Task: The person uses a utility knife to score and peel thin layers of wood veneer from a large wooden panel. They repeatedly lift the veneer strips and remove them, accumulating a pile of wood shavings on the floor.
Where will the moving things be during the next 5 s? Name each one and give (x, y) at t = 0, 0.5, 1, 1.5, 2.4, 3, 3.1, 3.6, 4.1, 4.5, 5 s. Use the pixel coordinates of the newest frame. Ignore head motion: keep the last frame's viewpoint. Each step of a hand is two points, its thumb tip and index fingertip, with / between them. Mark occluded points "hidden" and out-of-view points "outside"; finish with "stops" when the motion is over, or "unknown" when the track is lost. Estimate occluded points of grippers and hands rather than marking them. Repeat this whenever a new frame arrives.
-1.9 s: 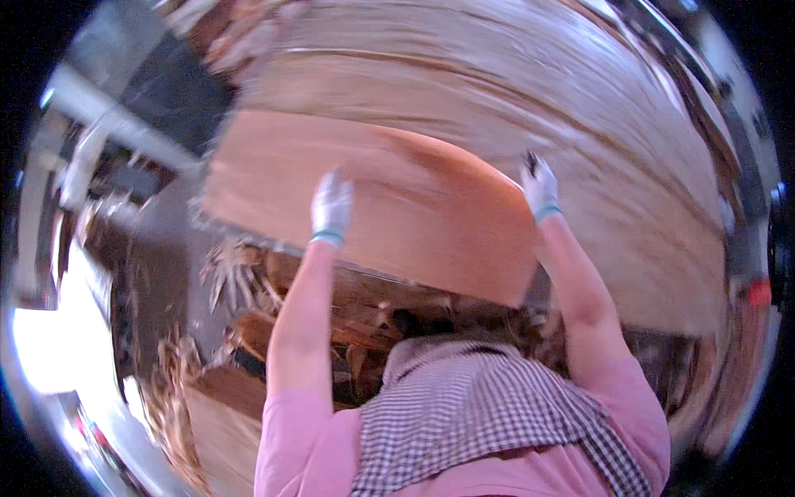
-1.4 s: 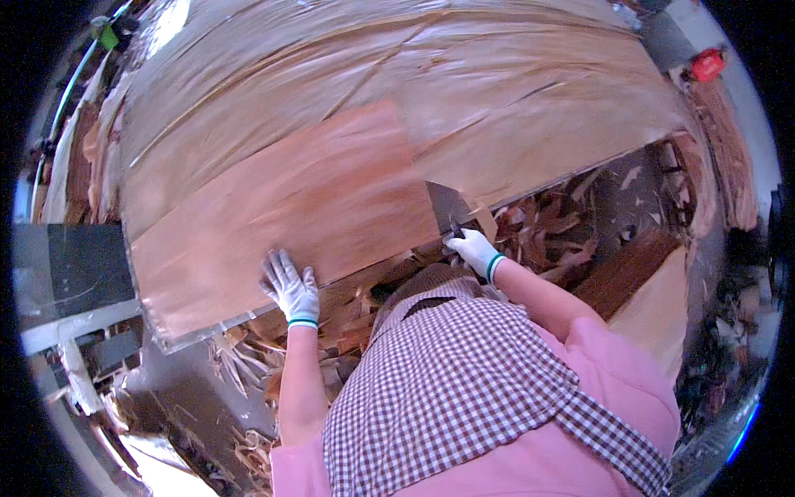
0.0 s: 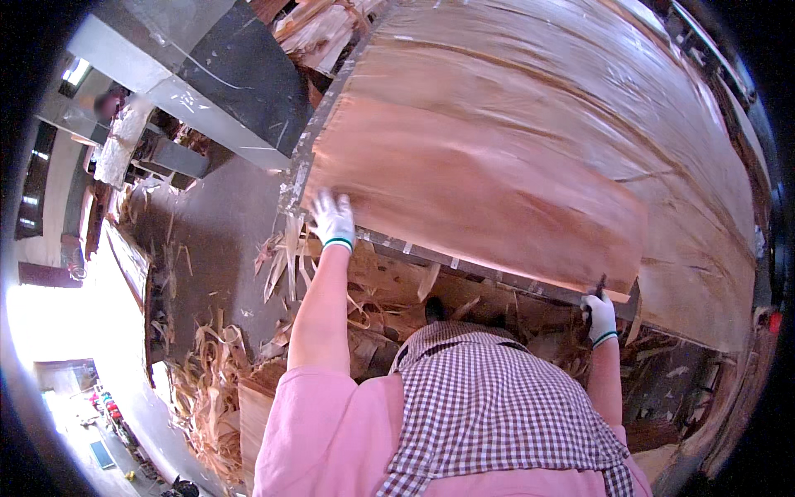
reddish wood veneer sheet: (478, 196) (475, 196) (470, 195) (468, 212) stops
black utility knife: (600, 287) (586, 282) (581, 282) (570, 273) (600, 282) (494, 154) (457, 121) (330, 129) (571, 199) (583, 210) (643, 285)
left hand: (344, 198)/(322, 189) (301, 208)/(302, 203) (307, 206)/(291, 205) (368, 200)/(356, 176) (401, 210)/(393, 184) (359, 158)/(353, 144) (347, 157)/(338, 143) (353, 150)/(341, 136) (345, 159)/(339, 147) (567, 236)/(566, 210) (562, 234)/(562, 210)
right hand: (589, 294)/(588, 292) (583, 295)/(588, 283) (578, 296)/(585, 282) (568, 294)/(571, 280) (590, 287)/(588, 284) (645, 255)/(601, 285) (450, 153)/(439, 167) (339, 129)/(348, 126) (576, 206)/(583, 206) (593, 222)/(596, 222) (641, 292)/(642, 290)

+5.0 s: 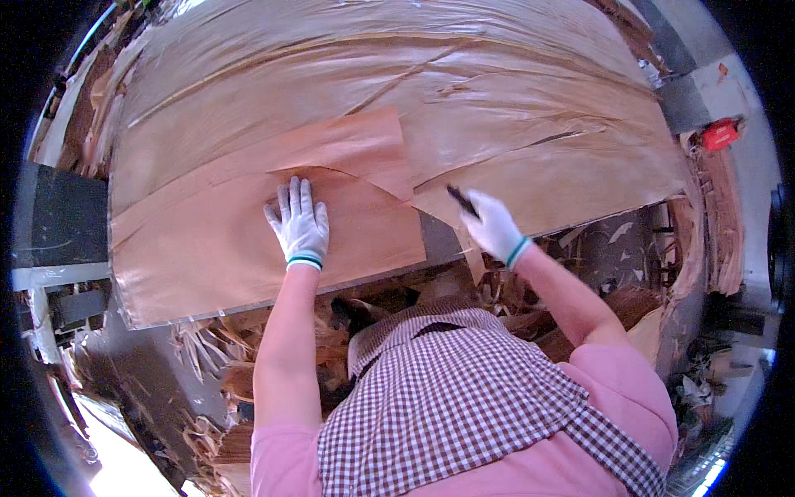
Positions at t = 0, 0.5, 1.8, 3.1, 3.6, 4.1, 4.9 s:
black utility knife: (461, 200) (351, 76) (279, 342) hidden hidden hidden hidden
narrow veneer offcut strip: (335, 143) (305, 125) (502, 57) stops
left hand: (319, 206)/(303, 182) (326, 207)/(305, 180) (300, 395)/(302, 397) (59, 357)/(53, 349) (103, 319)/(105, 309) (104, 303)/(107, 293) (86, 285)/(89, 275)
right hand: (461, 211)/(464, 206) (361, 77)/(368, 71) (279, 355)/(287, 344) unknown

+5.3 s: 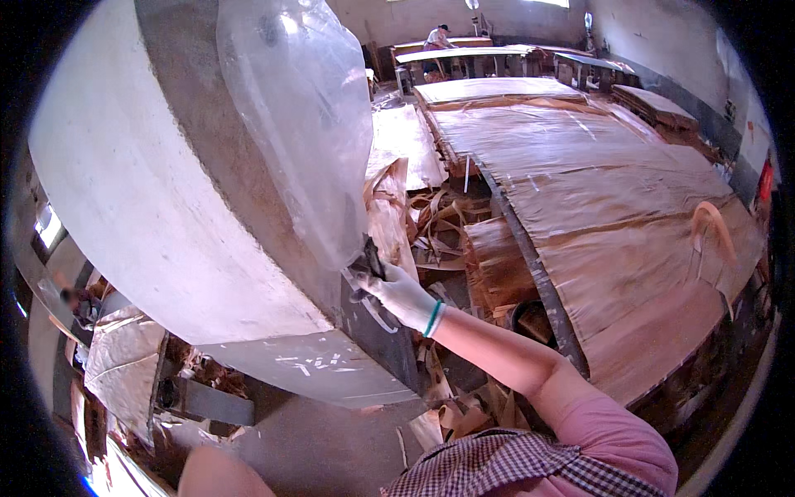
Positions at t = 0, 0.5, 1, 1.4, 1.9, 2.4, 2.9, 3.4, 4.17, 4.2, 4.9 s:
black utility knife: (370, 257) (462, 398) (558, 345) (521, 414) (564, 428) (608, 438) (649, 445) (639, 420) (606, 325) stops
white paper tape strip: (370, 306) (418, 381) (484, 343) (510, 403) (531, 456) (544, 491) (590, 454) (595, 435) (583, 371) stops
left hand: (275, 409)/(260, 383) (397, 344)/(404, 319) (502, 381)/(514, 388) (515, 429)/(520, 400) (528, 359)/(539, 342) (526, 397)/(516, 393) (614, 469)/(611, 473) (589, 379)/(592, 374) (558, 327)/(559, 330) (558, 328)/(559, 331) (568, 328)/(569, 329)
right hand: (357, 273)/(349, 274) (466, 405)/(460, 400) (537, 360)/(524, 363) (526, 422)/(526, 418) (542, 346)/(539, 352) outside (641, 449)/(630, 452) (636, 423)/(637, 417) (601, 333)/(598, 335) stops

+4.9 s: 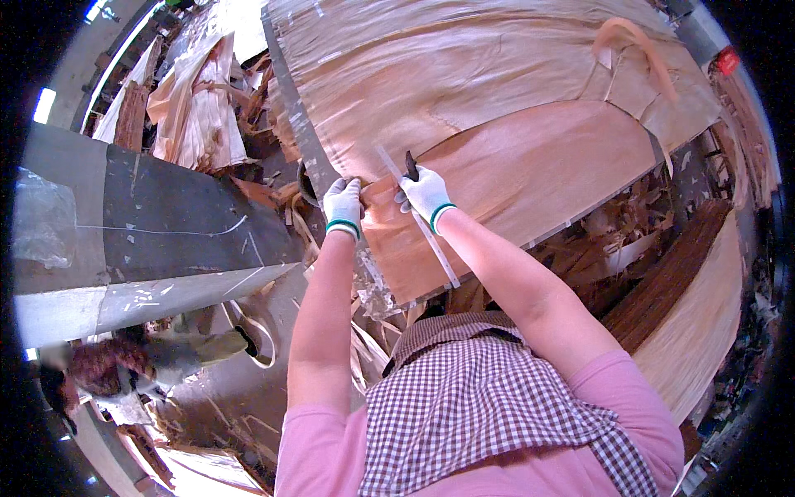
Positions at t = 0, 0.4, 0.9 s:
black utility knife: (411, 166) (407, 170) (472, 159)
white paper tape strip: (421, 221) (420, 226) (478, 217)
left hand: (354, 178)/(360, 179) (371, 214)/(338, 177) (388, 205)/(374, 180)
right hand: (400, 176)/(397, 179) (395, 183)/(395, 188) (465, 169)/(465, 173)

